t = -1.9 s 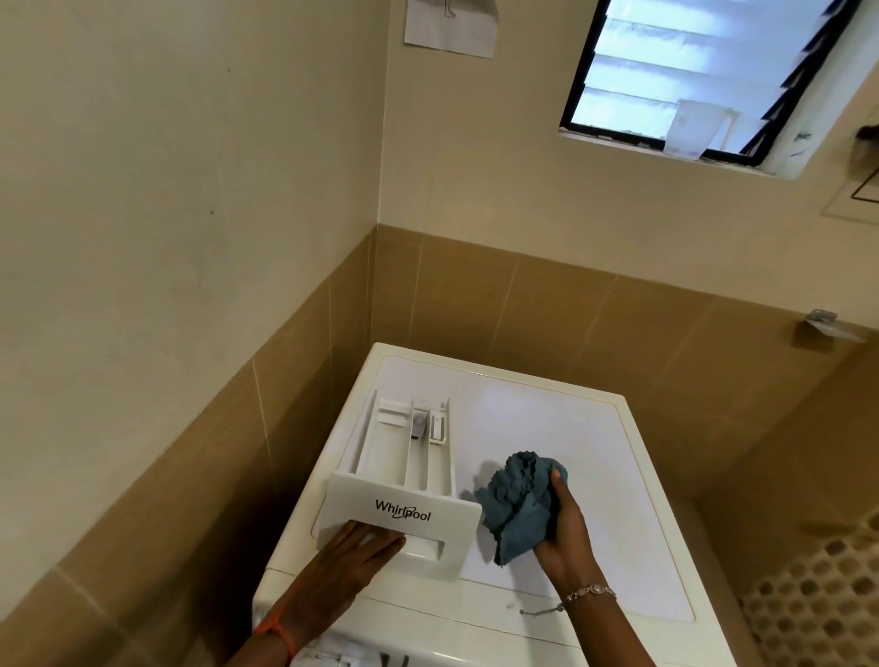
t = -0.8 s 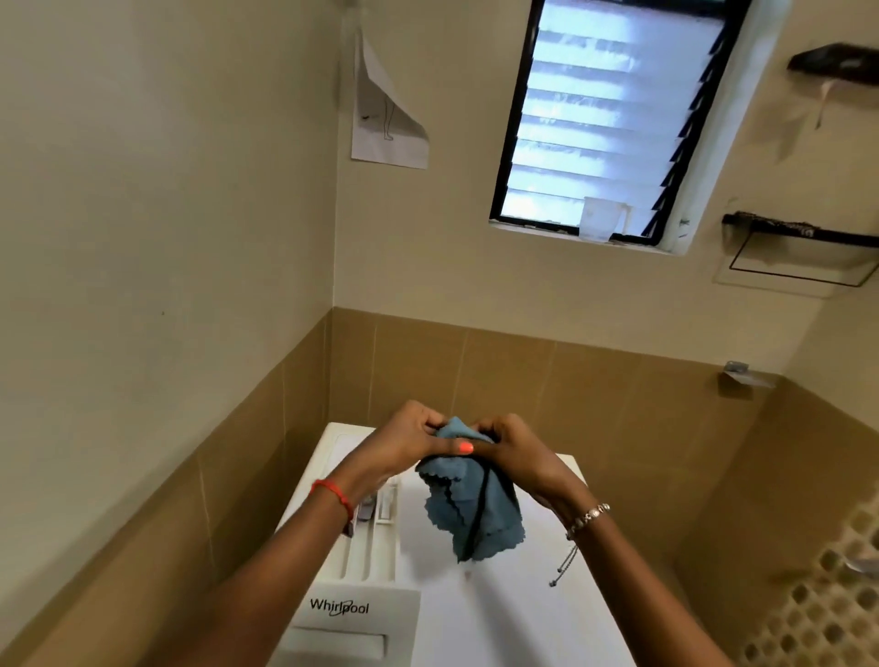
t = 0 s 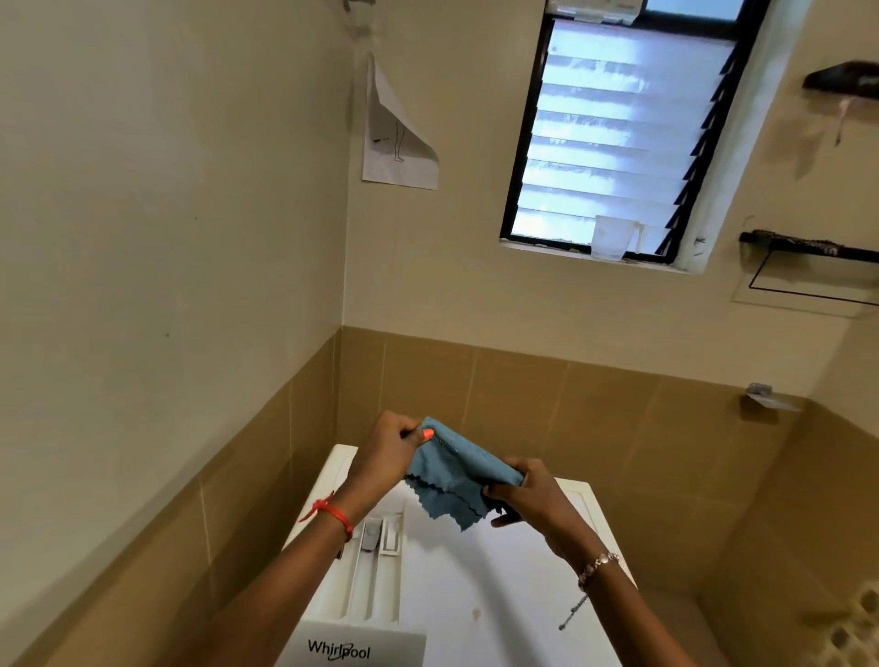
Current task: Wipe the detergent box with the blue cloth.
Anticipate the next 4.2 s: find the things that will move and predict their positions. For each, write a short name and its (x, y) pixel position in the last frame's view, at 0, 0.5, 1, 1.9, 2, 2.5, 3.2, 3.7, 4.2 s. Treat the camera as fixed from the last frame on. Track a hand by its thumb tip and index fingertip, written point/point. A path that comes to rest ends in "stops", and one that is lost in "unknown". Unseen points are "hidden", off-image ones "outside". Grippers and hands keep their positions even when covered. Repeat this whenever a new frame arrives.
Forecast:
blue cloth: (456, 473) (436, 480) (455, 450) (465, 488) (449, 481) (437, 464) (443, 445) (459, 454) (749, 642)
left hand: (430, 430)/(434, 437) (441, 448)/(478, 440) (443, 416)/(440, 398) (424, 478)/(443, 478) (424, 468)/(442, 469) (401, 425)/(410, 418) (401, 440)/(399, 440) (426, 434)/(433, 431) (671, 578)/(676, 570)
right hand: (486, 492)/(480, 485) (461, 476)/(460, 411) (476, 428)/(485, 430) (479, 402)/(470, 409) (483, 408)/(476, 417) (483, 479)/(474, 447) (479, 419)/(489, 434) (503, 432)/(486, 438) (804, 666)/(774, 632)

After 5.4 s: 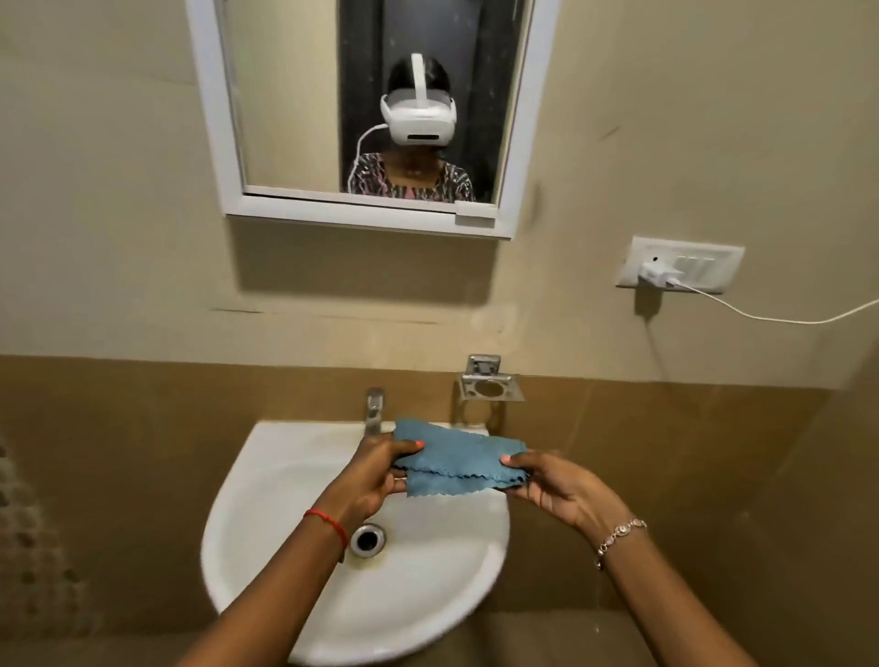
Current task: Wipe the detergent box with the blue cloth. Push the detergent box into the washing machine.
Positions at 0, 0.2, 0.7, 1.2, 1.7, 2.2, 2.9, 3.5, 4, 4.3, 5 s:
blue cloth: (457, 459) (489, 417) (487, 372) (487, 376) (454, 365) hidden hidden hidden hidden hidden hidden
left hand: (424, 448)/(429, 440) (460, 408)/(461, 404) (459, 375)/(455, 372) (458, 376)/(451, 381) (294, 401)/(301, 404) outside unknown
right hand: (500, 469)/(491, 464) (525, 426)/(517, 422) (514, 376)/(519, 366) (511, 387)/(516, 381) (350, 423)/(342, 420) outside unknown

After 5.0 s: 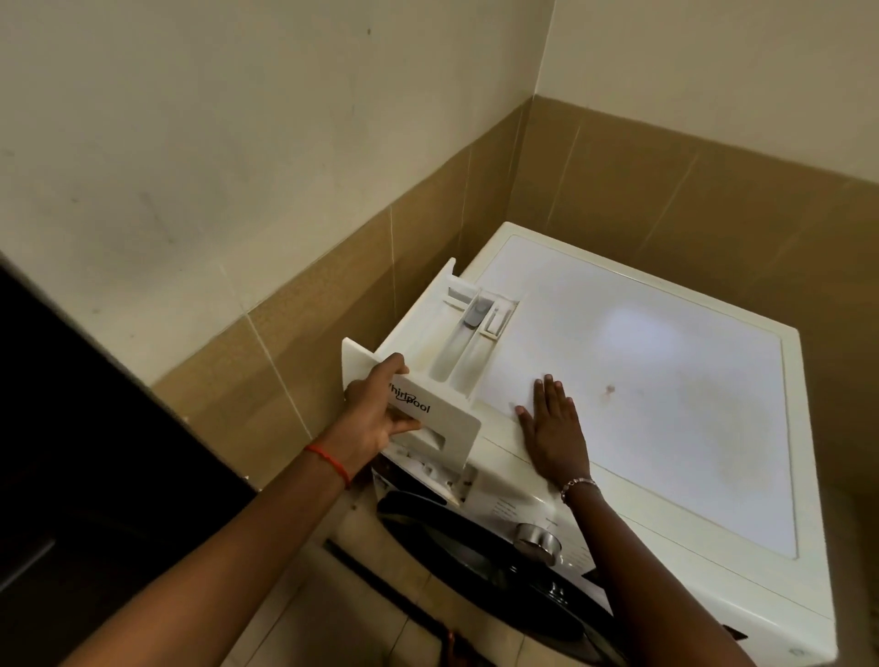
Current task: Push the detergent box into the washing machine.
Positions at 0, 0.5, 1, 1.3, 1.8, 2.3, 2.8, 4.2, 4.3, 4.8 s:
white Whirlpool detergent drawer: (434, 369) (346, 448) (311, 521) (337, 548) (342, 546) (353, 538) (373, 514) (381, 503) (384, 504) (410, 472)
left hand: (412, 370)/(408, 378) (298, 473)/(303, 470) (250, 557)/(255, 569) (271, 588)/(270, 596) (286, 594)/(281, 587) (301, 581)/(296, 573) (343, 533)/(334, 529) (346, 511)/(336, 499) (348, 513)/(332, 500) (397, 449)/(388, 449)
right hand: (521, 406)/(542, 378) (513, 421)/(542, 388) stops

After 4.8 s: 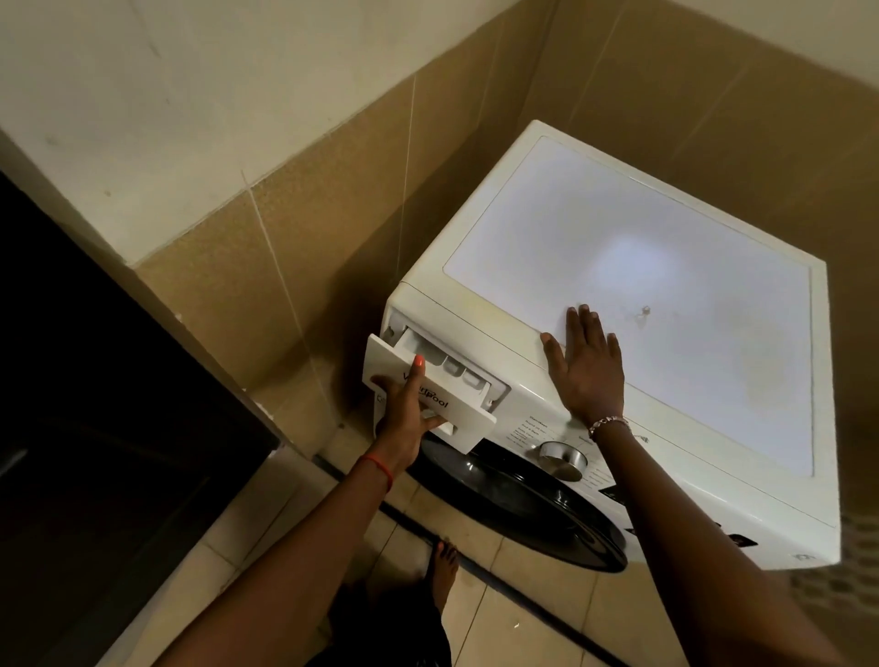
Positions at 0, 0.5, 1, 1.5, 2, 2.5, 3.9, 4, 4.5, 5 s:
white Whirlpool detergent drawer: (431, 389) (441, 370) (442, 371) (441, 370) (441, 369) (436, 376) (428, 395) (436, 386) (441, 368) (439, 372)
left hand: (420, 364)/(404, 365) (434, 353)/(408, 347) (436, 352)/(402, 349) (436, 355)/(399, 348) (435, 355)/(399, 345) (432, 359)/(387, 357) (412, 389)/(407, 379) (419, 376)/(415, 367) (432, 351)/(420, 352) (431, 355)/(412, 355)
right hand: (550, 336)/(574, 310) (560, 335)/(574, 311) (559, 336)/(574, 312) (560, 336)/(574, 311) (561, 335)/(574, 312) stops

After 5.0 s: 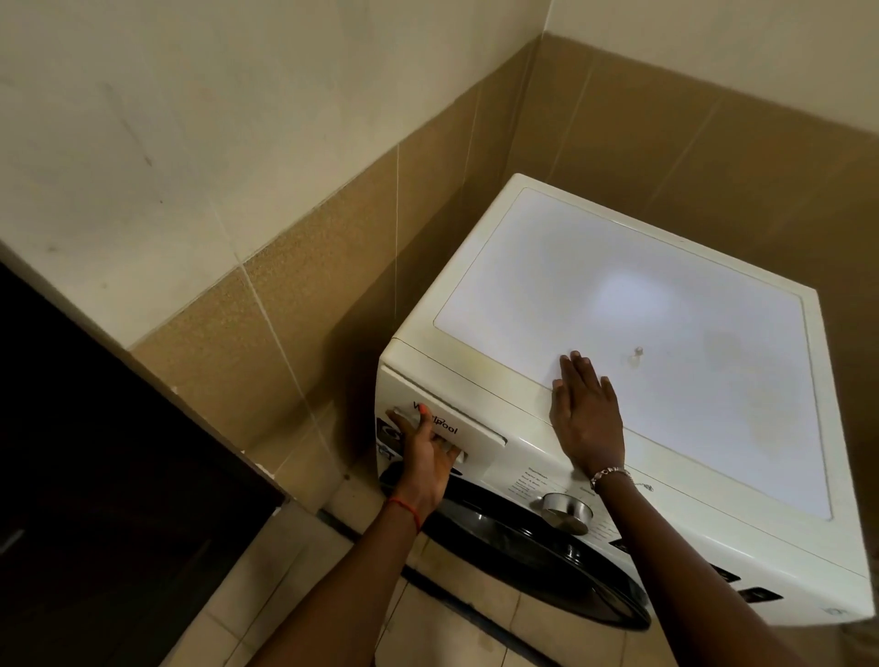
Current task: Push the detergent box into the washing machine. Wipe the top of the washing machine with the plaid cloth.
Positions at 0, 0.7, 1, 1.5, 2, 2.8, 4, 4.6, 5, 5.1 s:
white Whirlpool detergent drawer: (437, 424) (405, 479) (404, 483) (409, 471) (432, 437) (439, 422) (437, 416) (437, 416) hidden hidden
left hand: (427, 408)/(409, 407) (369, 501)/(348, 479) (366, 508)/(351, 485) (373, 487)/(370, 468) (414, 425)/(415, 413) (429, 399)/(435, 387) (710, 370)/(650, 339) outside outside outside
right hand: (561, 382)/(564, 357) (558, 386)/(566, 362) (560, 386)/(567, 362) (559, 388)/(566, 360) (561, 385)/(567, 358) (563, 383)/(564, 357) (802, 454)/(766, 368) outside outside outside

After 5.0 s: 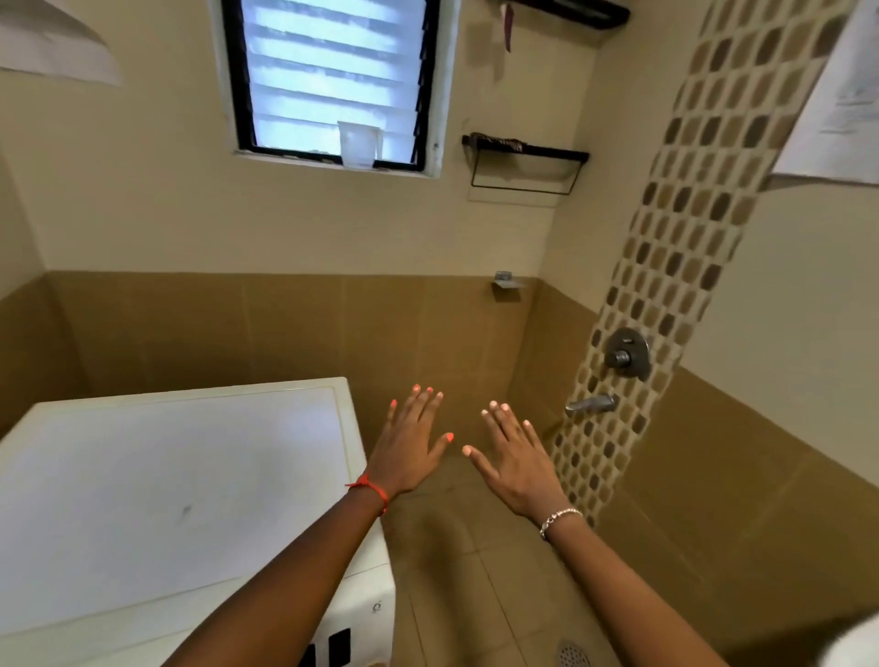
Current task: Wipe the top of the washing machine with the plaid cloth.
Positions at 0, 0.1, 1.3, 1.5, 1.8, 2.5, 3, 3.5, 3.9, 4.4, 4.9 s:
black and white plaid cloth: (497, 142) (497, 142) (497, 142) (497, 142) (497, 142) (502, 141) (506, 130) (510, 133) (507, 123) (513, 116) (526, 100)
left hand: (452, 427)/(440, 386) (468, 422)/(459, 381) (511, 260)/(497, 244) (504, 227)/(488, 210) (502, 165)/(495, 142) (498, 145)/(493, 146) (503, 121)/(499, 132) (505, 123)/(501, 127) (517, 110)/(504, 116) (497, 130)/(492, 127) (513, 104)/(515, 105)
right hand: (473, 452)/(486, 405) (495, 443)/(506, 402) (531, 258)/(534, 249) (533, 220)/(534, 212) (529, 167)/(534, 151) (506, 147)/(503, 147) (515, 127)/(509, 127) (513, 134)/(512, 136) (511, 124)/(513, 126) (525, 103)/(529, 114) (547, 72)/(547, 75)

